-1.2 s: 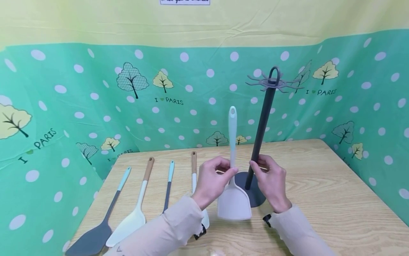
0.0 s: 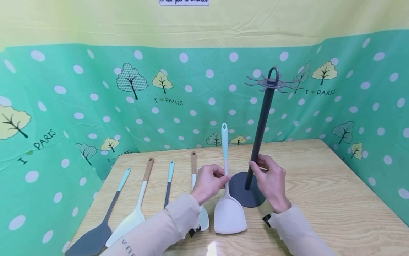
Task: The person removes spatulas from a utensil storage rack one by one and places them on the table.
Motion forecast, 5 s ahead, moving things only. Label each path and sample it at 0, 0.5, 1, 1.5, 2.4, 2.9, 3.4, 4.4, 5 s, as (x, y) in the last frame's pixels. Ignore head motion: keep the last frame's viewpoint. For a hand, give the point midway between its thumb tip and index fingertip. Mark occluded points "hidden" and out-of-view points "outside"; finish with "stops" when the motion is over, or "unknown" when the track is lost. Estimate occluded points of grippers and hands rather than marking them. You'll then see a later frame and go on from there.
light gray spatula with mint handle: (228, 191) (226, 194) (225, 196) (223, 198) stops
left hand: (227, 179) (225, 181) (223, 183) (221, 185) (219, 185) (217, 184) stops

